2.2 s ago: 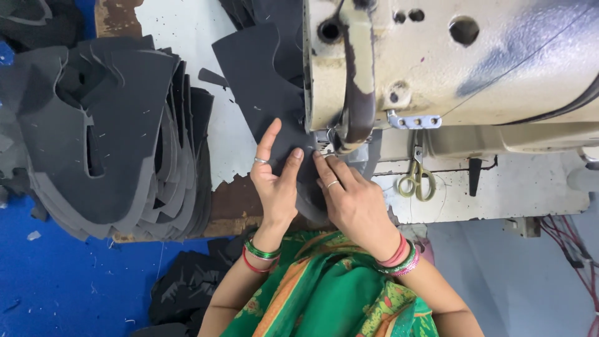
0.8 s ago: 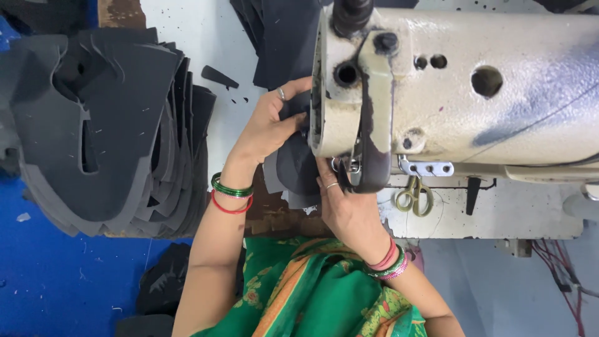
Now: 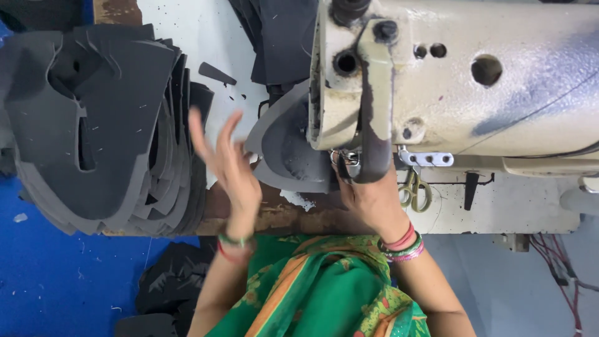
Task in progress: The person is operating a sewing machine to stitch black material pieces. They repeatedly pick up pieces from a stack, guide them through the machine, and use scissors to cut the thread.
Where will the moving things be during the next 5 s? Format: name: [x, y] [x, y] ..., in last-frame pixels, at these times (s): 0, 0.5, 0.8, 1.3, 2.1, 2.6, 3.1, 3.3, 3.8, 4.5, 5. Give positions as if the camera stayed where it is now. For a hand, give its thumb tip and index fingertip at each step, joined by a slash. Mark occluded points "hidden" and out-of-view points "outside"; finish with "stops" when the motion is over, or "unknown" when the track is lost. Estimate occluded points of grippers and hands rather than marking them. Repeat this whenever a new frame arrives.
black shoe upper with grey edging: [304, 150] [319, 148] [323, 151] [321, 168] [311, 162] [307, 143] [300, 115] [298, 109] [302, 97] [292, 113] [292, 113]
black shoe upper with grey edging: [94, 131] [94, 131] [94, 131] [94, 131] [94, 131] [94, 131] [94, 131] [94, 131] [94, 131] [87, 152] [82, 144]
left hand: [242, 143]/[220, 113] [317, 159]/[292, 130] [315, 156]/[293, 122] [302, 143]/[297, 102] [297, 148]/[296, 132] [295, 123]/[297, 108] [293, 100]/[295, 85] [294, 90]/[295, 76] [294, 83]/[294, 69] [38, 157]/outside [76, 151]/[7, 173]
right hand: [341, 169]/[335, 153] [345, 166]/[331, 145] [350, 170]/[345, 161] [344, 173]/[332, 152] [327, 179]/[328, 169] [327, 186]/[319, 165] [333, 172]/[315, 148] [332, 162]/[320, 146] [334, 155]/[327, 150] [355, 203]/[356, 196] [358, 202]/[358, 197]

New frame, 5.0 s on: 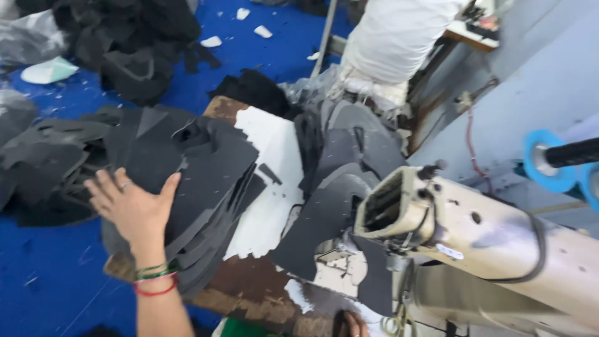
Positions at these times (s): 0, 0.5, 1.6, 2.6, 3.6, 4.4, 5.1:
black shoe upper with grey edging: [168, 173] [157, 176] [355, 265] [359, 251] [371, 249] stops
brass-handled scissors: [402, 314] [402, 314] [402, 314] [402, 314] [419, 304] [419, 296] [407, 302]
left hand: [178, 177]/[118, 172] [164, 175]/[99, 151] [333, 261]/[333, 258] [340, 235]/[335, 236] [317, 156]/[321, 155] [312, 145]/[315, 138] [318, 164]/[311, 144]
right hand: [349, 316]/[350, 310] [344, 315]/[343, 307] [384, 314]/[407, 294] [382, 291]/[394, 276] [415, 312]/[428, 304] [430, 303]/[407, 286] [400, 307]/[416, 292]

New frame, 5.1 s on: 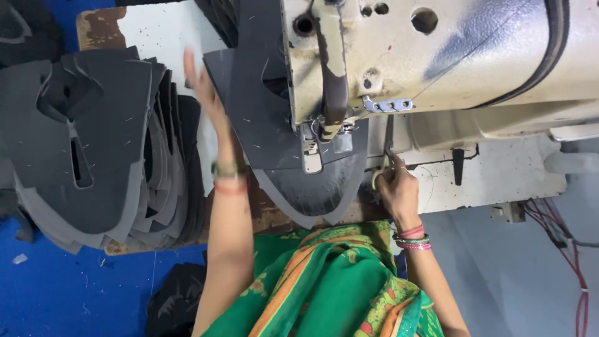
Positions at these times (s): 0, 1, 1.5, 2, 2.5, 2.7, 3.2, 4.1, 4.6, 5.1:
black shoe upper with grey edging: [292, 139] [289, 140] [284, 134] [279, 133] [276, 131] [277, 130] [282, 135] [292, 136] stops
left hand: [209, 71]/[190, 48] [288, 165]/[272, 142] [286, 182]/[254, 144] [284, 168]/[260, 137] [266, 161]/[233, 124] [264, 158]/[236, 121] [269, 158]/[263, 138] [283, 157]/[277, 138] [284, 159]/[277, 140] [287, 160]/[275, 136]
right hand: [379, 175]/[390, 154] [308, 187]/[304, 166] [301, 171]/[294, 156] [305, 158]/[298, 151] [289, 175]/[281, 161] [286, 164]/[278, 146] [292, 158]/[286, 149] [319, 173]/[312, 159] [349, 161]/[359, 150] [334, 161]/[364, 127]

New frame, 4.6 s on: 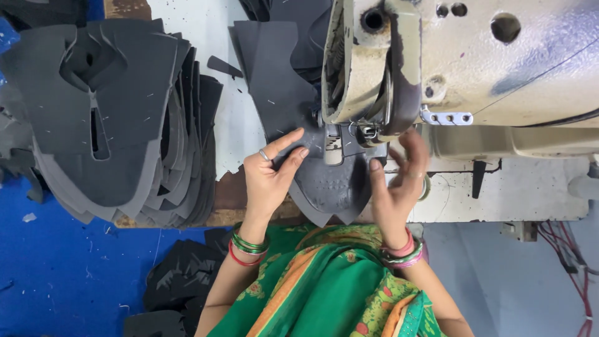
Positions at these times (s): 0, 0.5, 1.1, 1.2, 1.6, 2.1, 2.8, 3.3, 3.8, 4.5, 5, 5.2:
black shoe upper with grey edging: [318, 131] [318, 133] [316, 135] [315, 133] [316, 127] [307, 115] [311, 139] [310, 139] [317, 146] [325, 133] [327, 133] [330, 143]
left hand: [304, 152]/[299, 132] [307, 155]/[297, 129] [305, 150]/[293, 126] [305, 148]/[292, 123] [308, 138]/[295, 111] [308, 125]/[296, 96] [306, 103]/[303, 74] [312, 91]/[324, 66] [321, 63]/[334, 41] [333, 151]/[304, 118] [328, 142]/[304, 102] [324, 137]/[308, 89]
right hand: [370, 162]/[383, 152] [358, 161]/[393, 129] [351, 165]/[362, 143] [348, 165]/[355, 147] [349, 158]/[355, 144] [358, 145]/[359, 145] [355, 148]/[360, 145] [344, 166]/[348, 156] [323, 218]/[320, 187] [365, 158]/[338, 133] [363, 160]/[341, 130] [361, 161]/[346, 137]

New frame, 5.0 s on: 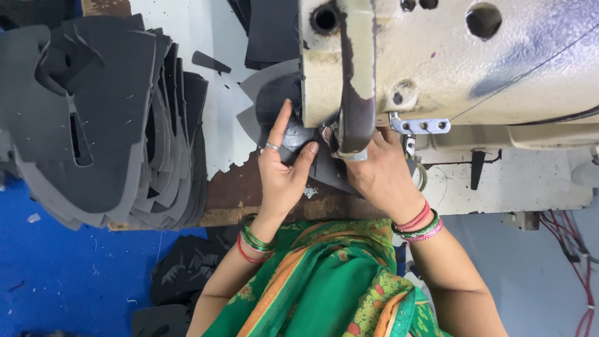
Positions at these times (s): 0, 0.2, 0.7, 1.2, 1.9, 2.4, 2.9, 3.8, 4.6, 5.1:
black shoe upper with grey edging: [311, 134] [314, 144] [304, 147] [304, 141] [297, 122] [294, 90] [301, 63] stops
black shoe upper with grey edging: [86, 125] [86, 125] [86, 125] [86, 125] [86, 125] [86, 125] [86, 125] [95, 126] [285, 218] [320, 167]
left hand: [313, 143]/[286, 102] [308, 138]/[288, 89] [299, 133]/[305, 75] [290, 131]/[291, 117] [286, 95]/[290, 81] [285, 68]/[288, 53] [121, 68]/[91, 41] [68, 127]/outside [225, 260]/[234, 235] [291, 164]/[288, 156]
right hand: [351, 160]/[326, 131] [349, 160]/[331, 137] [319, 152]/[318, 130] [323, 178]/[321, 168] [332, 168]/[313, 142] [335, 148]/[323, 133] [378, 163]/[384, 149] [355, 190]/[354, 181] [361, 233]/[358, 202] [375, 183]/[386, 159]

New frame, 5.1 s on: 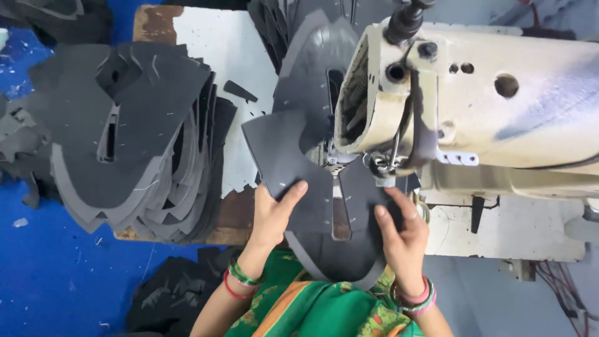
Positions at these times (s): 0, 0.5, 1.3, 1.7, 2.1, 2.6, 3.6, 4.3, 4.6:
black shoe upper with grey edging: [328, 192] [328, 182] [317, 170] [306, 183] [308, 157] [308, 157] [308, 157] [317, 162] [315, 155]
brass-handled scissors: [417, 206] [417, 206] [417, 206] [417, 206] [408, 201] [412, 197] [402, 202] [412, 194] [412, 194]
left hand: [304, 184]/[301, 178] [307, 169]/[303, 161] [303, 151]/[298, 137] [294, 146]/[292, 140] [249, 119]/[253, 116] [270, 62]/[276, 54] [260, 86]/[251, 64] [313, 185]/[297, 156] [315, 179]/[298, 150]
right hand: [379, 211]/[390, 189] [385, 196]/[389, 187] [358, 188]/[378, 168] [372, 191]/[380, 182] [402, 210]/[419, 193] [408, 206]/[405, 190] [389, 202]/[404, 186] [367, 214]/[369, 194] [333, 209]/[330, 180]

